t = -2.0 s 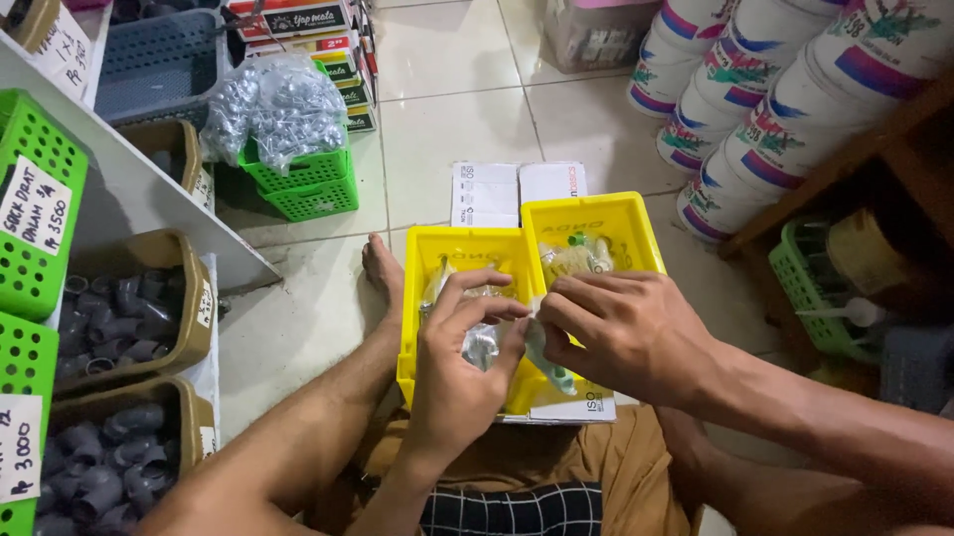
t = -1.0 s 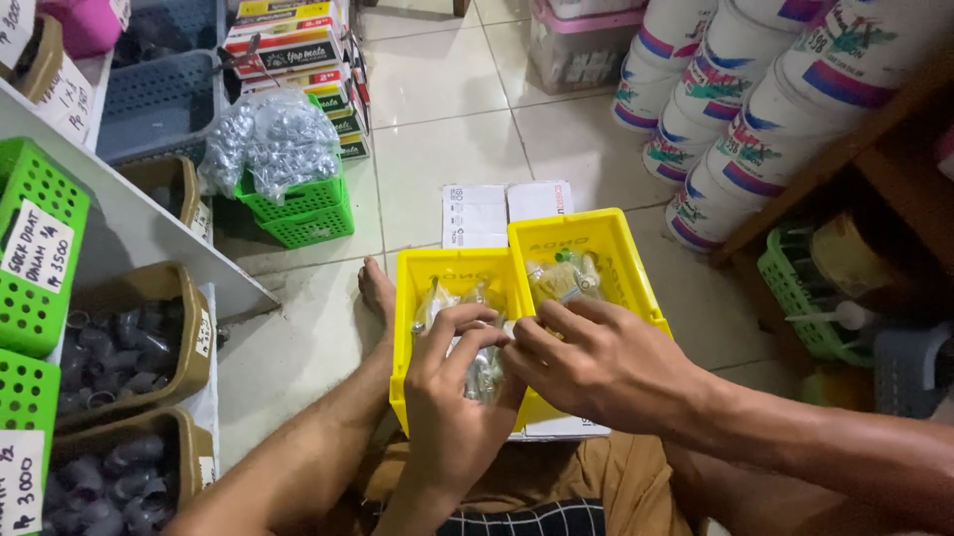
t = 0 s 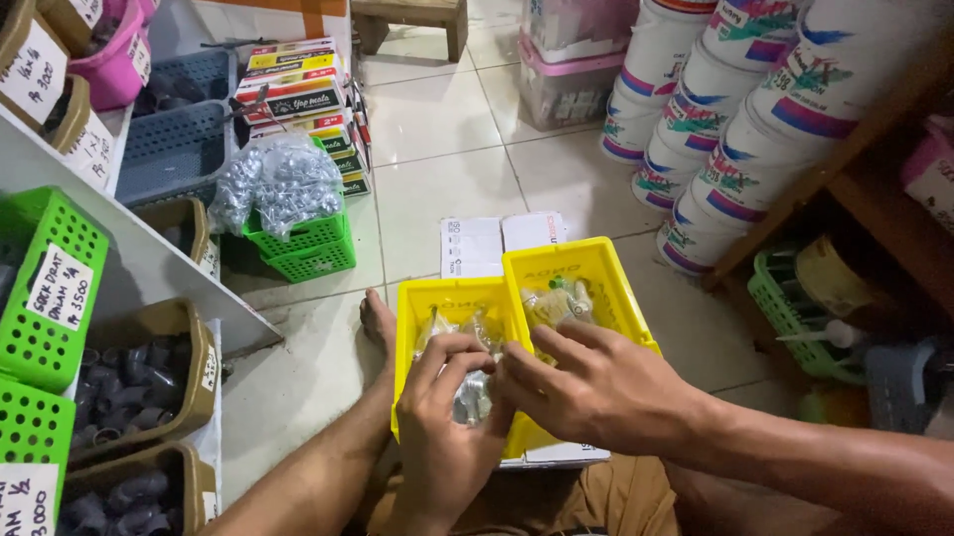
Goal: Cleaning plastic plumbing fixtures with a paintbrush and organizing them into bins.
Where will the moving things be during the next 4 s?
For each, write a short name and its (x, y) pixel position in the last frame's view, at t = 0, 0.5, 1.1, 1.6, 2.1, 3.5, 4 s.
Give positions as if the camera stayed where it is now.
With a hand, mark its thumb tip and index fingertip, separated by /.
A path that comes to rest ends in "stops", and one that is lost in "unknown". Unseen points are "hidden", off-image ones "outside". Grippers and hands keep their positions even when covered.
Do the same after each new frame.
small clear plastic bag: hidden hidden (495, 364) hidden hidden hidden (505, 393)
right hand: (541, 388)/(507, 366) (527, 386)/(519, 380) (532, 381)/(511, 367) (521, 384)/(511, 373) (537, 381)/(505, 361) (535, 383)/(505, 367) (516, 397)/(519, 383)

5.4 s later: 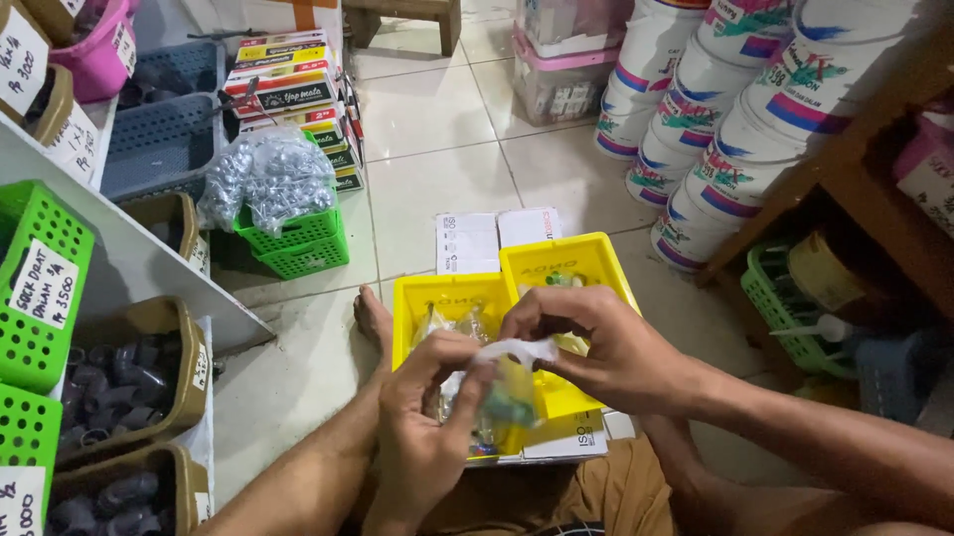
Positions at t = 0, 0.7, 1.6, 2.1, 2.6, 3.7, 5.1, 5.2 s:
mint green plastic faucet: (508, 405) (508, 397) (473, 393) (475, 401) (482, 406) hidden (413, 310) (407, 311)
small clear plastic bag: (511, 381) (500, 379) (478, 365) (481, 381) (488, 387) (480, 381) (466, 301) (467, 306)
left hand: (495, 374)/(495, 371) (494, 379)/(486, 380) (451, 372)/(449, 378) (463, 377)/(451, 374) (474, 381)/(468, 377) (486, 381)/(477, 374) (403, 343)/(395, 311) (395, 348)/(379, 308)
right hand: (528, 369)/(510, 350) (512, 380)/(523, 367) (520, 337)/(524, 366) (518, 356)/(502, 331) (513, 370)/(505, 358) (523, 433)/(481, 390) (553, 301)/(502, 261) (547, 299)/(502, 293)

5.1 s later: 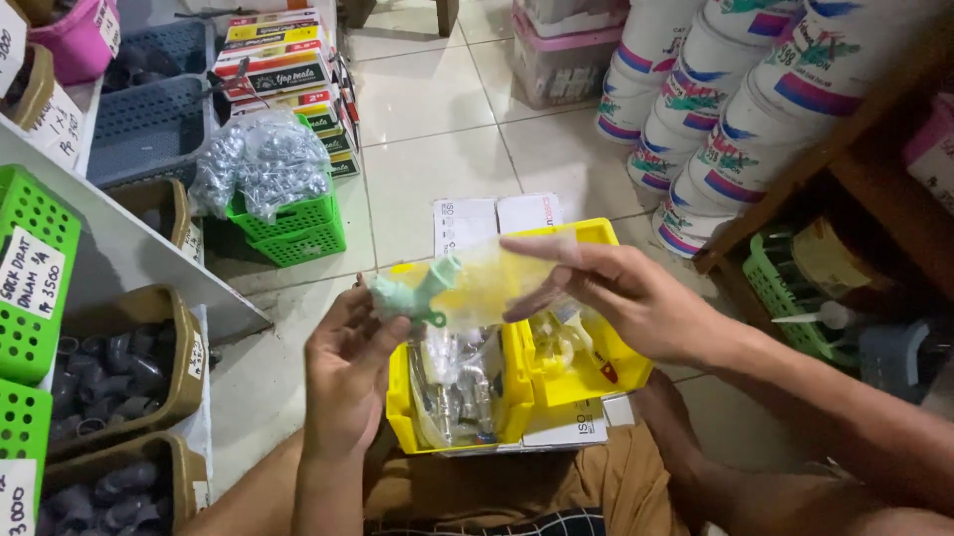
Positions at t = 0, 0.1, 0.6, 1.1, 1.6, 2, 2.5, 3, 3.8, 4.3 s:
mint green plastic faucet: (416, 296) (409, 297) (408, 329) (439, 319) (504, 266) (553, 270) (554, 306) (643, 289) (514, 299) (530, 261)
small clear plastic bag: (470, 287) (470, 292) (441, 324) (455, 321) (517, 259) (558, 234) (578, 216) (442, 329) (461, 303) (461, 303)
paintbrush with red-tipped cream handle: (586, 341) (586, 341) (586, 341) (586, 341) (586, 341) (586, 341) (586, 341) (586, 341) (586, 341) (574, 322)
left hand: (405, 330)/(397, 297) (398, 334)/(381, 294) (400, 356)/(363, 330) (437, 345)/(394, 321) (496, 275)/(459, 230) (526, 253)/(518, 241) (542, 263)/(523, 247) (407, 275)/(398, 250) (512, 323)/(506, 289) (532, 290)/(531, 246)
right hand: (558, 287)/(507, 246) (553, 286)/(506, 279) (524, 327)/(478, 340) (512, 312)/(463, 340) (544, 279)/(496, 290) (554, 283)/(510, 292) (579, 282)/(540, 300) (626, 240)/(609, 260) (547, 330)/(538, 292) (602, 353)/(584, 354)

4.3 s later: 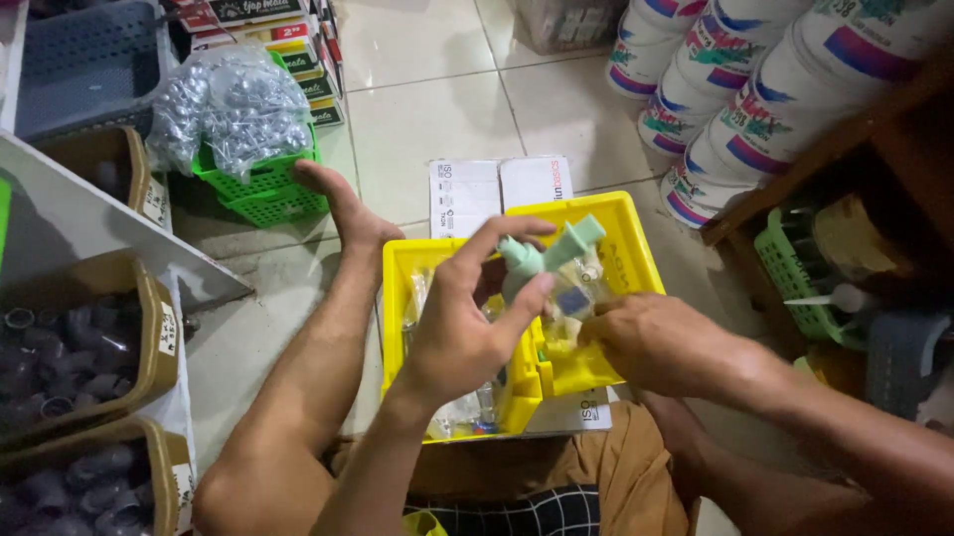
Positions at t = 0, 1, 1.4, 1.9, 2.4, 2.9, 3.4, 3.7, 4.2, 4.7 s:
mint green plastic faucet: (546, 256) (490, 333) (498, 343) (537, 379) (537, 389) (521, 369) (479, 335) (483, 354) (565, 424) (492, 362)
paintbrush with red-tipped cream handle: (584, 316) (640, 377) (669, 406) (680, 383) (683, 363) (669, 386) (632, 402) (650, 336) (655, 312) (668, 415)
left hand: (547, 292)/(548, 238) (517, 345)/(512, 316) (528, 351)/(518, 327) (536, 400)/(556, 343) (542, 402)/(557, 356) (539, 382)/(543, 344) (483, 359)/(490, 328) (482, 381)/(502, 340) (582, 447)/(592, 433) (519, 368)/(524, 361)
right hand: (611, 348)/(589, 347) (645, 407)/(609, 359) (653, 426)/(614, 382) (639, 388)/(635, 368) (654, 367)/(646, 360) (634, 384)/(623, 371) (606, 409)/(592, 395) (656, 362)/(641, 361) (660, 334)/(655, 337) (618, 419)/(582, 420)

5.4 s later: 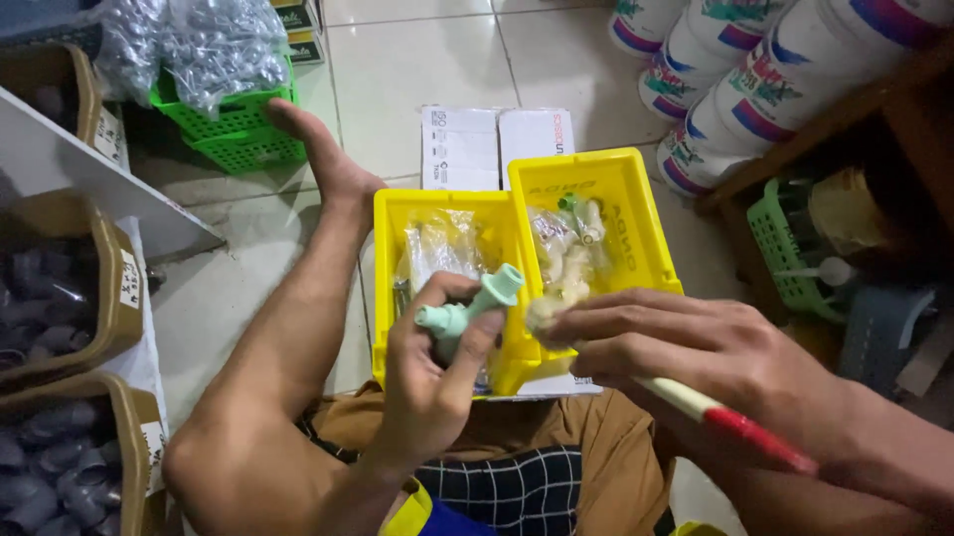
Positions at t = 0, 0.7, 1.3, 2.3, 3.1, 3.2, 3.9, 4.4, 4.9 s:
mint green plastic faucet: (470, 308) (467, 311) (523, 360) (491, 343) (468, 315) (469, 314) (448, 311) (453, 327) (447, 309)
paintbrush with red-tipped cream handle: (648, 380) (683, 405) (627, 336) (625, 280) (666, 387) (649, 376) (634, 357) (642, 402) (668, 393)
left hand: (499, 326)/(491, 310) (498, 328)/(491, 305) (519, 376)/(535, 339) (497, 339)/(483, 310) (491, 334)/(483, 302) (492, 334)/(484, 306) (475, 326)/(468, 302) (483, 335)/(474, 303) (475, 332)/(471, 303)
right hand: (596, 395)/(572, 373) (607, 393)/(591, 369) (594, 377)/(590, 357) (603, 264)/(571, 278) (590, 357)/(570, 325) (591, 357)/(563, 324) (580, 348)/(556, 317) (581, 382)/(561, 342) (600, 378)/(564, 339)

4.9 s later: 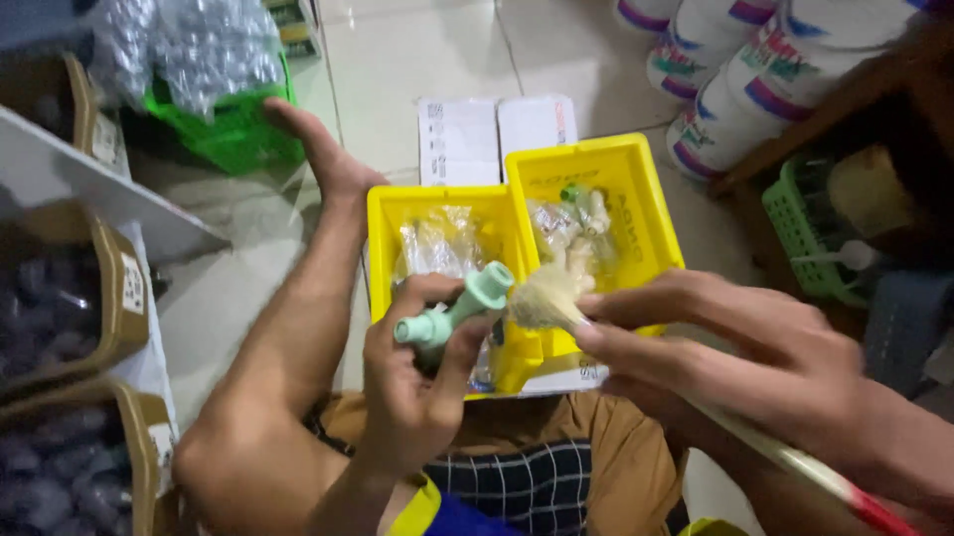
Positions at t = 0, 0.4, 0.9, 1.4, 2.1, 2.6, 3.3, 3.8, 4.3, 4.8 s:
mint green plastic faucet: (455, 311) (458, 329) (460, 318) (481, 318) (477, 313) (510, 330) (513, 333) (513, 328) (523, 338) (492, 317)
paintbrush with red-tipped cream handle: (686, 399) (643, 405) (691, 394) (652, 371) (668, 381) (684, 377) (682, 385) (677, 390) (676, 395) (647, 413)
left hand: (483, 335)/(479, 305) (481, 342)/(474, 306) (493, 333)/(485, 306) (503, 332)/(492, 299) (498, 327)/(487, 285) (495, 335)/(513, 288) (507, 338)/(516, 287) (498, 337)/(515, 291) (500, 337)/(524, 295) (530, 323)/(524, 309)
right hand: (614, 382)/(576, 342) (598, 408)/(559, 375) (618, 363)/(584, 329) (594, 353)/(564, 320) (605, 356)/(571, 321) (611, 347)/(581, 321) (615, 357)/(589, 339) (619, 363)/(606, 356) (628, 370)/(619, 366) (616, 405)/(585, 366)

